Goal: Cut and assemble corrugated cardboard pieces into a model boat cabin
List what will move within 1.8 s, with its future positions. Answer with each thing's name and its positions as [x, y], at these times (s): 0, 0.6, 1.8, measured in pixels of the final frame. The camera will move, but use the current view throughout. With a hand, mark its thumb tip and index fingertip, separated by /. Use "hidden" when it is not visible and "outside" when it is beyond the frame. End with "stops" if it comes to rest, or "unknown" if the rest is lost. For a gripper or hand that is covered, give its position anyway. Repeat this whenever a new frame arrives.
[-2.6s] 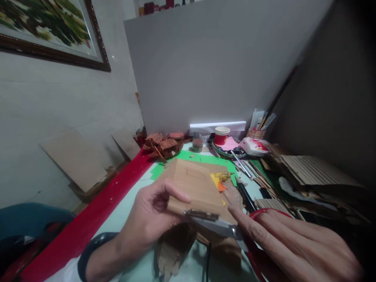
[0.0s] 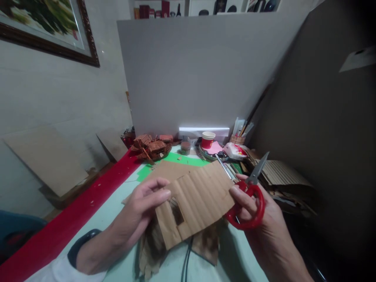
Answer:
corrugated cardboard panel with window cutout: [194, 201] [188, 181] [204, 191]
red-handled scissors: [250, 194] [241, 198] [233, 202]
left hand: [172, 190]/[171, 188] [146, 168]/[162, 165] [191, 196]/[196, 189]
right hand: [231, 183]/[236, 175] [223, 191]/[231, 181] [215, 197]/[223, 186]

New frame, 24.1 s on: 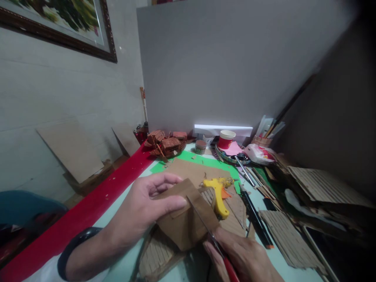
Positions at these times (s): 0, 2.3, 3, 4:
corrugated cardboard panel with window cutout: [187, 215] [190, 185] [205, 208] [222, 223]
red-handled scissors: hidden [233, 224] [264, 226] [286, 227]
left hand: [190, 198]/[185, 184] [174, 184]/[179, 161] [208, 216]/[201, 194] [233, 196]/[238, 195]

